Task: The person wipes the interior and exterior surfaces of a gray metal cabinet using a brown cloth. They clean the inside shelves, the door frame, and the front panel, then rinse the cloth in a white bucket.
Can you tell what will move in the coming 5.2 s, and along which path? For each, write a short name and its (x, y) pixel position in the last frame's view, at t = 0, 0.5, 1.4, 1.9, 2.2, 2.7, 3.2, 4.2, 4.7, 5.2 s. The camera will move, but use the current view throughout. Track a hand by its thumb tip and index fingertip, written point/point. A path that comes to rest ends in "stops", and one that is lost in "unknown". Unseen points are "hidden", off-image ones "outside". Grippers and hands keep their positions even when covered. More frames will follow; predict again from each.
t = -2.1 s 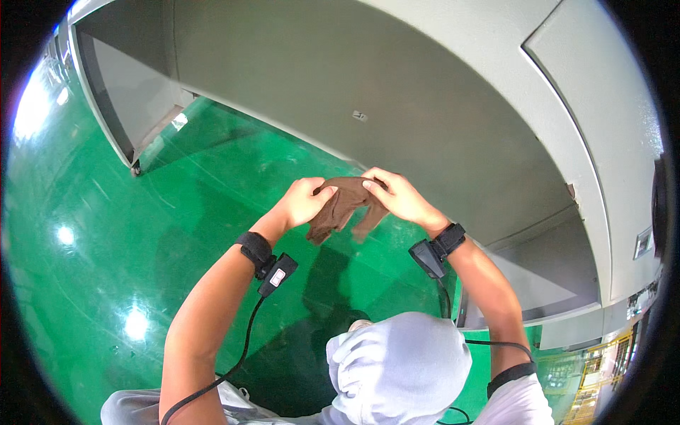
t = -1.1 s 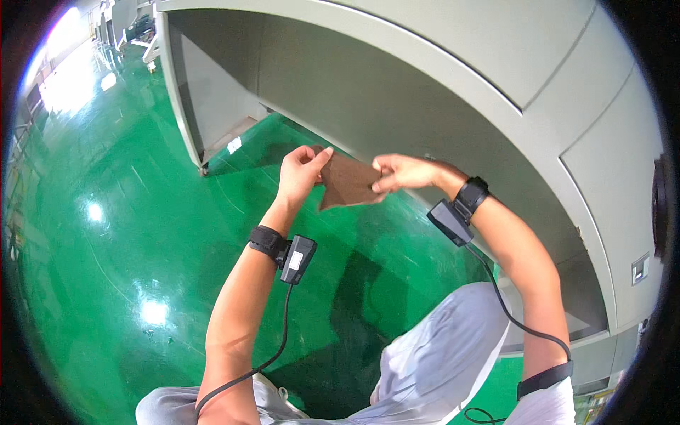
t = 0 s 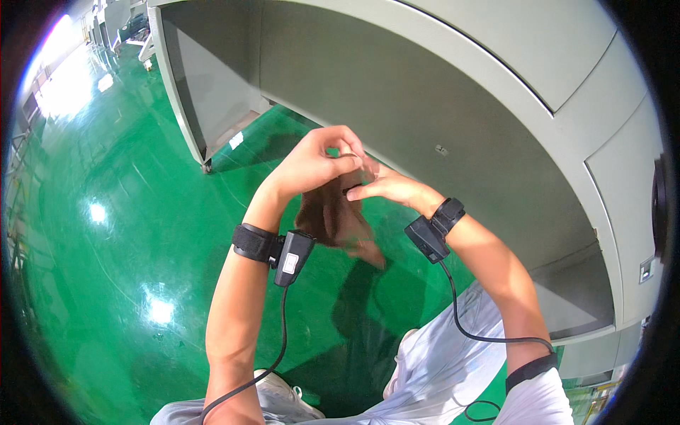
brown cloth: (335, 212) (362, 176) (342, 180) (345, 162) (359, 167) (352, 163) (358, 158) (356, 164) (364, 181) (387, 178)
left hand: (359, 164)/(357, 158) (333, 159)/(325, 160) (310, 142)/(310, 147) (305, 141)/(306, 138) (304, 144)/(318, 148) (306, 141)/(296, 122) (308, 128)/(308, 118) (304, 138)/(298, 130) (336, 152)/(327, 135) (387, 155)/(386, 135)
right hand: (346, 198)/(339, 157) (367, 164)/(354, 151) (386, 151)/(386, 149) (398, 147)/(395, 122) (409, 153)/(403, 118) (402, 150)/(394, 123) (405, 150)/(403, 140) (408, 149)/(408, 149) (405, 159)/(398, 162) (404, 157)/(400, 155)

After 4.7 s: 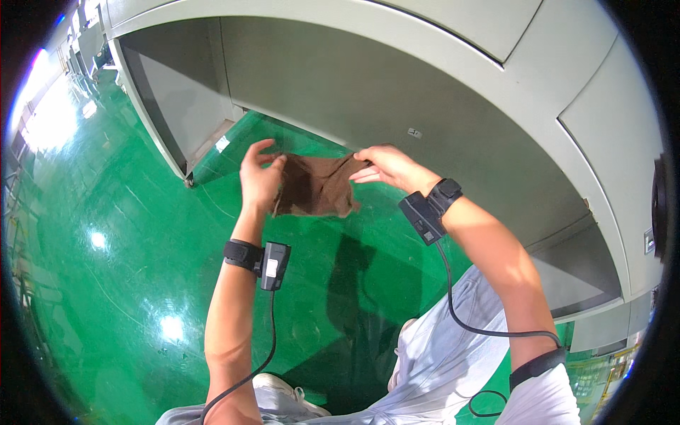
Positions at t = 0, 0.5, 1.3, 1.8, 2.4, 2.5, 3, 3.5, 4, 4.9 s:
brown cloth: (316, 184) (332, 180) (335, 161) (337, 167) (352, 172) (367, 151) (529, 189) (462, 124) (490, 140) (528, 160)
left hand: (282, 158)/(271, 142) (328, 155)/(326, 133) (291, 125)/(288, 124) (320, 157)/(325, 153) (352, 152)/(354, 150) (357, 136)/(357, 133) (310, 160)/(313, 162) (319, 176)/(319, 179) (298, 171)/(300, 173) (311, 188)/(312, 192)
right hand: (357, 153)/(353, 157) (349, 153)/(349, 150) (356, 125)/(350, 135) (361, 127)/(351, 136) (348, 169)/(350, 157) (366, 146)/(365, 141) (530, 181)/(535, 182) (449, 127)/(459, 122) (484, 138)/(493, 128) (522, 156)/(530, 156)

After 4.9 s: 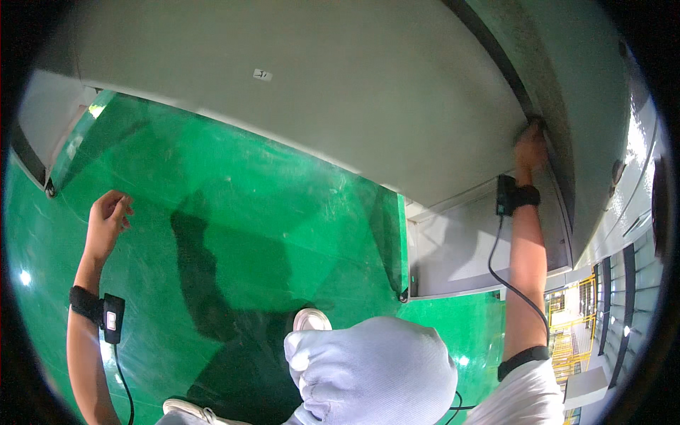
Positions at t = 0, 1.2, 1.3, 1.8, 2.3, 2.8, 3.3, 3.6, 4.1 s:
brown cloth: (533, 129) hidden hidden outside hidden hidden outside outside outside

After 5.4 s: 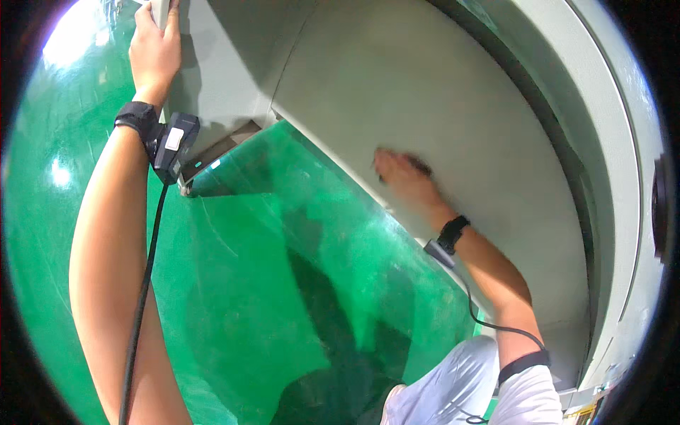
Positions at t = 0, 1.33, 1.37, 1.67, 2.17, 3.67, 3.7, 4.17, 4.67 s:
brown cloth: (404, 167) (441, 177) (466, 163) (497, 122) (576, 188) (551, 263) (542, 265) (492, 250) (551, 271)
left hand: (177, 9)/(157, 3) (163, 89)/(152, 71) (161, 89)/(151, 70) (225, 36)/(221, 19) (423, 109)/(407, 97) (356, 208)/(332, 208) (360, 211)/(336, 210) (369, 219)/(340, 220) (372, 233)/(340, 233)
right hand: (394, 178)/(378, 160) (430, 188)/(421, 167) (453, 171)/(445, 147) (479, 143)/(471, 110) (558, 205)/(568, 185) (546, 261)/(561, 254) (539, 264)/(555, 259) (486, 262)/(493, 244) (558, 274)/(560, 272)

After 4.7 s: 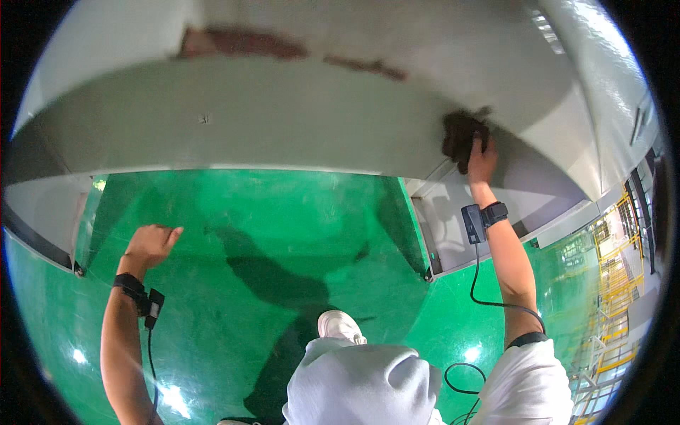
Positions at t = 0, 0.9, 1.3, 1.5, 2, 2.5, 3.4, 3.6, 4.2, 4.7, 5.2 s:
brown cloth: (463, 138) (311, 240) (337, 218) (362, 215) hidden hidden hidden (399, 161) (416, 160) (415, 143) (414, 120)
left hand: (180, 230)/(168, 242) (289, 219)/(287, 216) (347, 251)/(343, 220) (364, 250)/(368, 240) (316, 261)/(320, 258) (293, 251)/(297, 245) (279, 191)/(283, 179) (288, 144)/(296, 113) (266, 128)/(278, 87) (257, 160)/(268, 126) (241, 188)/(254, 159)
right hand: (475, 138)/(479, 134) (340, 247)/(340, 232) (348, 210)/(328, 211) (377, 209)/(373, 199) (468, 138)/(474, 124) (488, 134)/(494, 121) (458, 130)/(459, 116) (397, 169)/(388, 157) (411, 172)/(408, 160) (446, 105)/(450, 87) (412, 144)/(401, 126)

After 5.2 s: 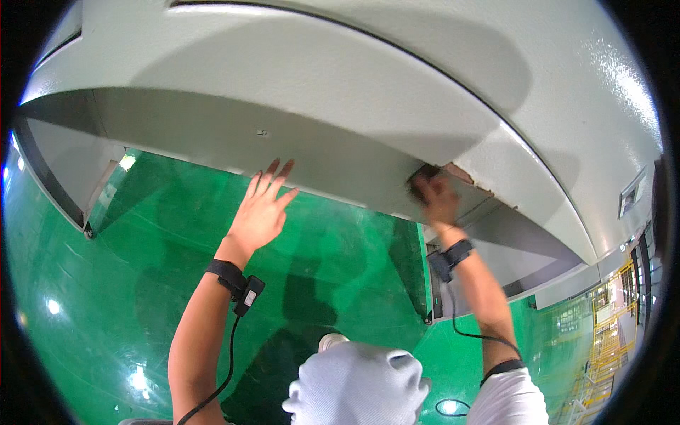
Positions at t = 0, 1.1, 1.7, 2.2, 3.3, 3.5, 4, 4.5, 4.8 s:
brown cloth: (427, 183) (374, 157) (303, 88) (230, 27) (251, 157) (309, 15) (343, 211) (281, 166) (237, 192)
left hand: (277, 210)/(293, 191) (256, 213)/(258, 212) (211, 234)/(213, 236) (161, 241)/(163, 241) (119, 259)/(126, 257) (138, 235)/(146, 234) (185, 229)/(191, 229) (148, 233)/(154, 233) (112, 219)/(118, 218)
right hand: (421, 201)/(415, 186) (377, 170)/(367, 152) (308, 112)/(299, 91) (234, 59)/(217, 35) (259, 164)/(241, 146) (307, 54)/(304, 20) (346, 218)/(334, 205) (278, 182)/(271, 171) (241, 199)/(237, 192)

